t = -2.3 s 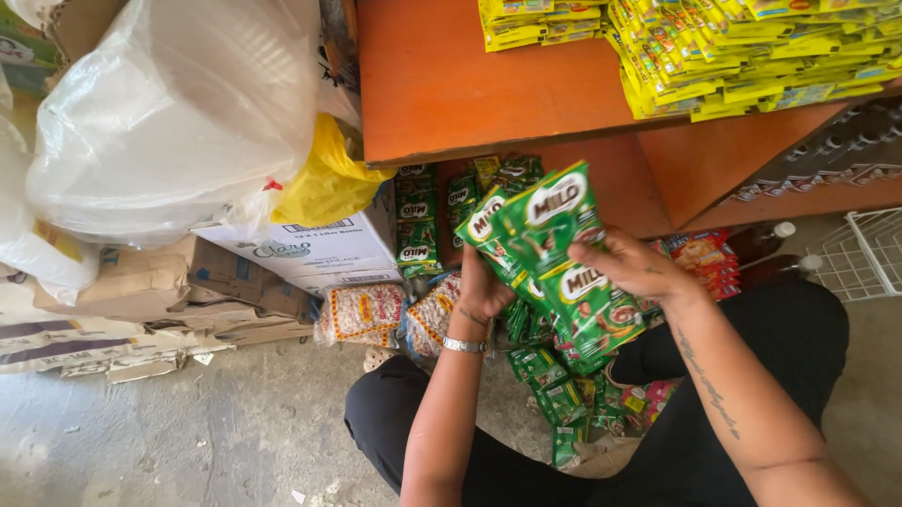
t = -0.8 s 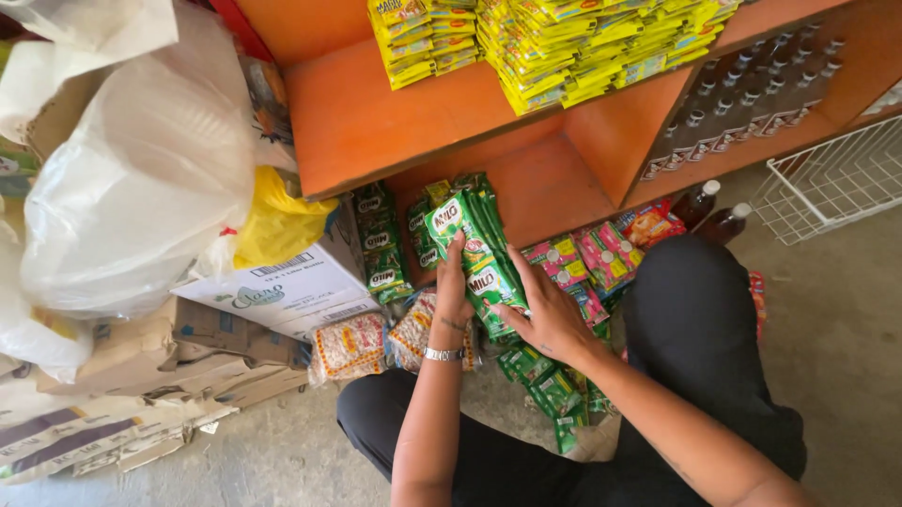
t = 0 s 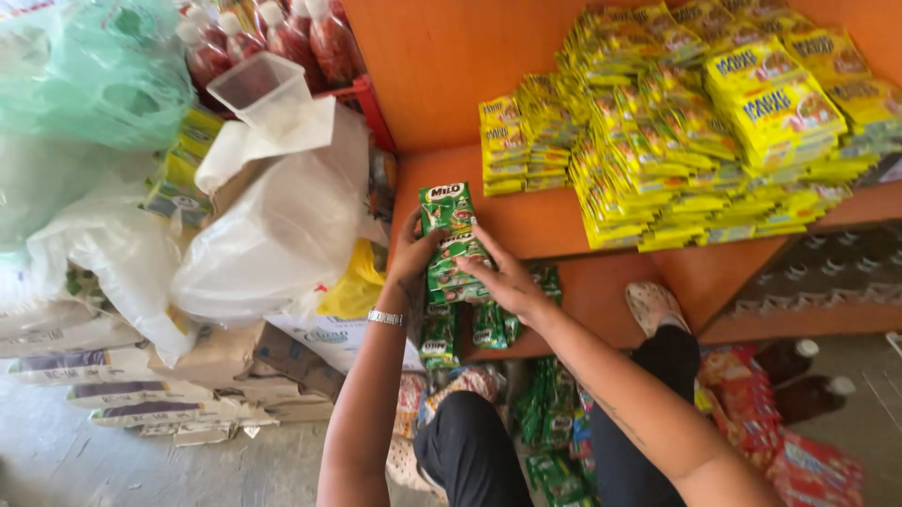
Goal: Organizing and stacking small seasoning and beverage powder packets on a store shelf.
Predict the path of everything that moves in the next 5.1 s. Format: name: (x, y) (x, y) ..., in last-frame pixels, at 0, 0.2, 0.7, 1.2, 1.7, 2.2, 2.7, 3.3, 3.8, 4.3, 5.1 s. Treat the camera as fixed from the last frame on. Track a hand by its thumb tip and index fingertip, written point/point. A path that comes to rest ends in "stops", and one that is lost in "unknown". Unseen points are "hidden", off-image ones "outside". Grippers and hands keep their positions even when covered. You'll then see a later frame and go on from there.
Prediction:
stack of green Milo sachets: (451, 242) (438, 218) (429, 209) stops
stack of yellow Magic Sarap sachets: (502, 134) (502, 134) (511, 129) (503, 135) (497, 152) (492, 179) (488, 183) (506, 211) (656, 86) (839, 3) outside
left hand: (443, 232)/(424, 203) (433, 214)/(418, 184) (504, 124)/(490, 145) (492, 144)/(506, 152) (483, 171)/(501, 176) (498, 200)/(480, 208) (477, 224)/(500, 218) (481, 222)/(508, 210) (604, 102)/(622, 94) outside (754, 38)/(726, 28)
right hand: (464, 262)/(470, 230) (460, 250)/(465, 221) (524, 208)/(526, 191) (516, 207)/(510, 189) (512, 223)/(507, 204) (529, 246)/(525, 227) (490, 238)/(500, 177) (525, 228)/(520, 186) (656, 194)/(665, 97) (828, 83)/outside (780, 12)/outside

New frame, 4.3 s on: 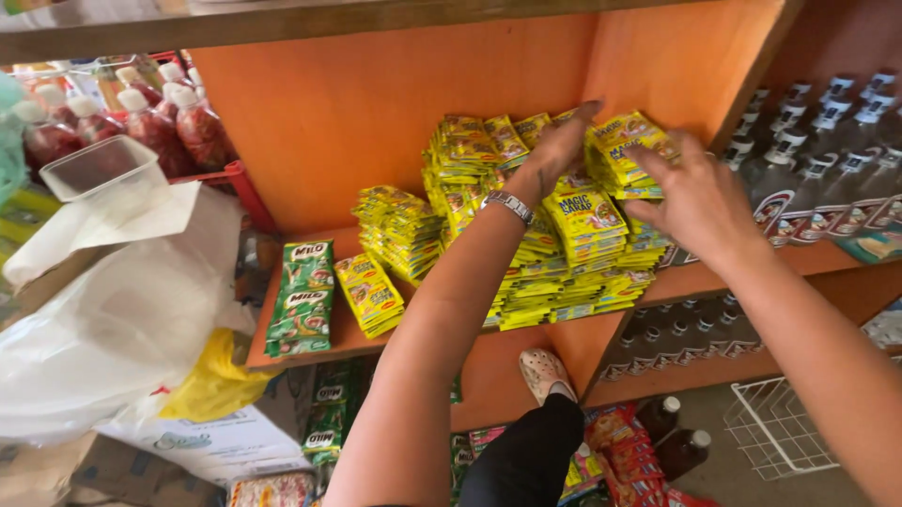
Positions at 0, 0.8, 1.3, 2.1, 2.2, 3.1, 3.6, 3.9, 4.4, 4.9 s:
stack of yellow Magic Sarap sachets: (630, 152) (578, 117) stops
thin stack of yellow Magic Sarap sachets: (369, 293) (369, 293) (369, 293) (371, 308) (382, 321) (545, 147) (557, 130) (545, 130) (533, 132) (533, 132)
left hand: (600, 103)/(602, 133) (587, 162)/(570, 150) (399, 173)/(402, 173) (358, 359)/(372, 352) (365, 354)/(384, 346) (543, 138)/(552, 149) (547, 116)/(528, 143) (525, 110)/(528, 135) (386, 149)/(402, 157) (376, 219)/(393, 228)
right hand: (630, 212)/(631, 150) (605, 143)/(601, 130) (454, 211)/(454, 191) (384, 350)/(377, 309) (391, 364)/(383, 321) (559, 218)/(548, 152) (581, 167)/(561, 126) (570, 165)/(549, 127) (477, 189)/(467, 153) (430, 240)/(402, 201)

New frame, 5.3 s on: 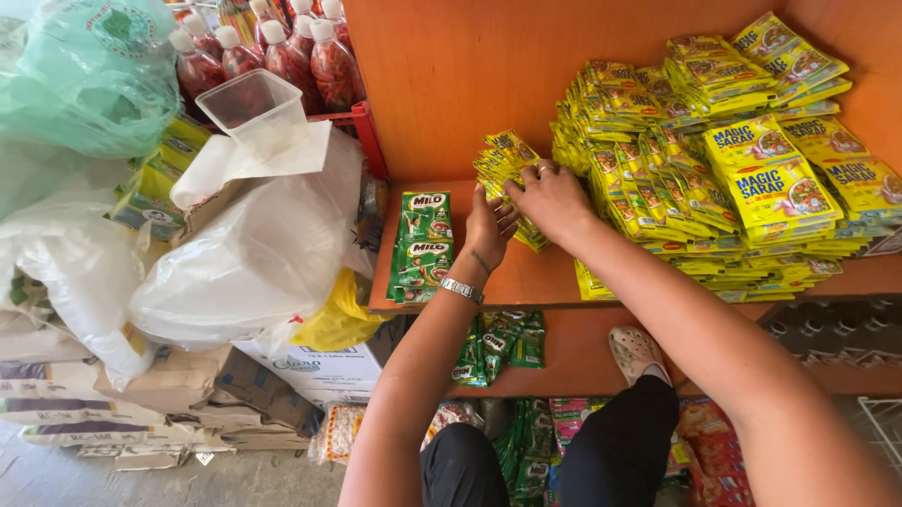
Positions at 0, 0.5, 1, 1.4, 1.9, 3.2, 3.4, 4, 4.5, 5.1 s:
loose stack of yellow Magic Sarap sachets: (509, 180) (485, 199) (497, 196) (506, 208) (493, 232) (488, 241) (485, 234) (619, 24) (623, 49) (658, 41)
left hand: (479, 186)/(505, 197) (461, 177)/(499, 175) (461, 163)/(483, 163) (482, 258)/(486, 262) (459, 238)/(482, 234) (460, 229)/(484, 240) (460, 225)/(485, 228) (607, 3)/(614, 44) (611, 34)/(592, 63) (533, 2)/(570, 36)
right hand: (530, 199)/(511, 179) (503, 231)/(470, 186) (522, 211)/(482, 172) (526, 205)/(493, 166) (509, 276)/(480, 262) (484, 214)/(503, 215) (484, 213)/(499, 203) outside (672, 75)/(670, 48) (633, 109)/(620, 52)

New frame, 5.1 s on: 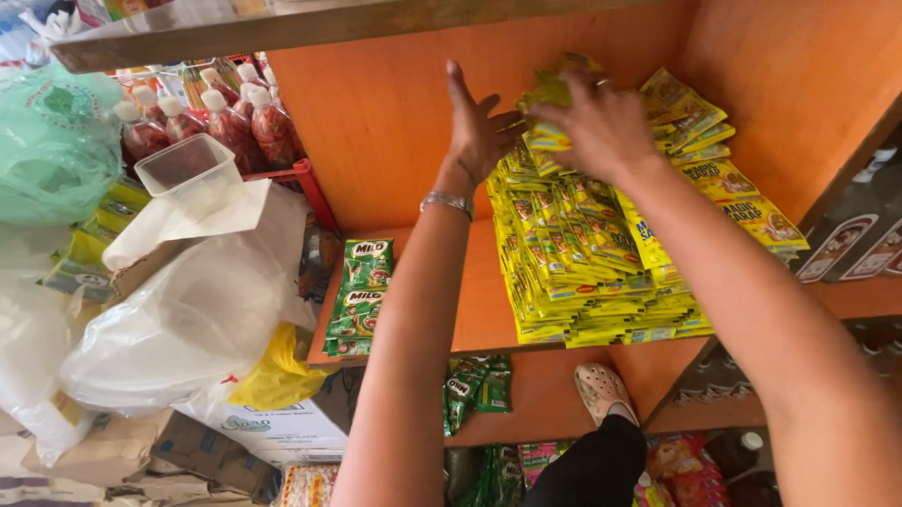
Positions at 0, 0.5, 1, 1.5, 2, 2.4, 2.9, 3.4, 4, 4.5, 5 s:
stack of green Milo sachets: (359, 296) (359, 296) (359, 296) (359, 296) (359, 296) (375, 287) (442, 260) (478, 244) (470, 238) stops
loose stack of yellow Magic Sarap sachets: (560, 101) (610, 90) (613, 99) (622, 108) (593, 123) (593, 123) (593, 123) hidden hidden hidden hidden
strip of green Milo sachets: hidden (375, 401) (375, 401) (375, 401) (375, 401) (375, 401) (375, 401) (375, 401) (375, 401) (375, 401) (394, 399)
left hand: (451, 67)/(498, 94) (599, 179)/(569, 101) (585, 147)/(587, 129) (592, 152)/(572, 106) (403, 240)/(400, 214) (350, 299)/(338, 284) (433, 268)/(422, 250) (461, 242)/(463, 229) (434, 312)/(443, 298) (347, 396)/(357, 387) (320, 413)/(329, 404)
right hand: (556, 161)/(536, 109) (641, 122)/(641, 81) (649, 111)/(647, 97) (640, 156)/(618, 86) (500, 278)/(486, 259) (400, 407)/(381, 347) (450, 351)/(472, 295) (475, 322)/(506, 273) (450, 350)/(445, 321) (414, 406)/(413, 404) (404, 421)/(415, 431)

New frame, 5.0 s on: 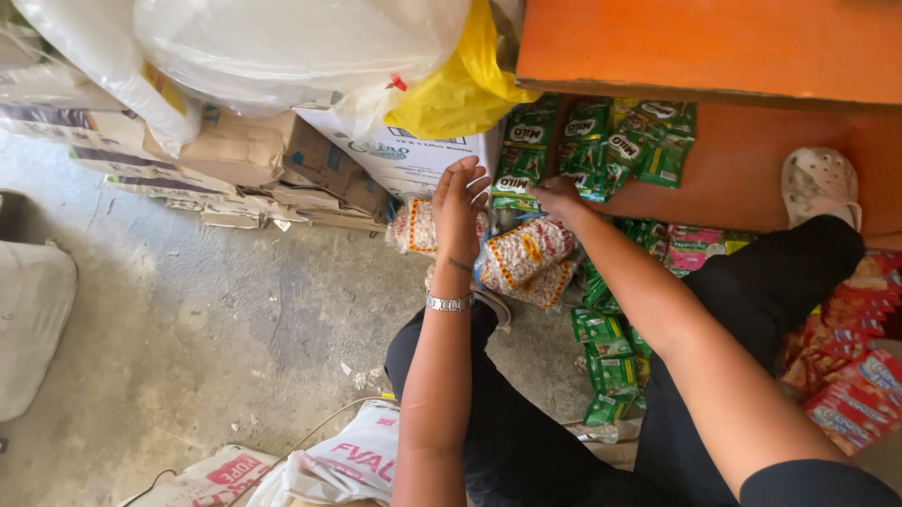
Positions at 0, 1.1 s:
strip of green Milo sachets: (521, 162) (694, 161)
left hand: (463, 169)/(472, 159) (642, 231)/(638, 218)
right hand: (525, 188)/(535, 200) (797, 88)/(763, 103)

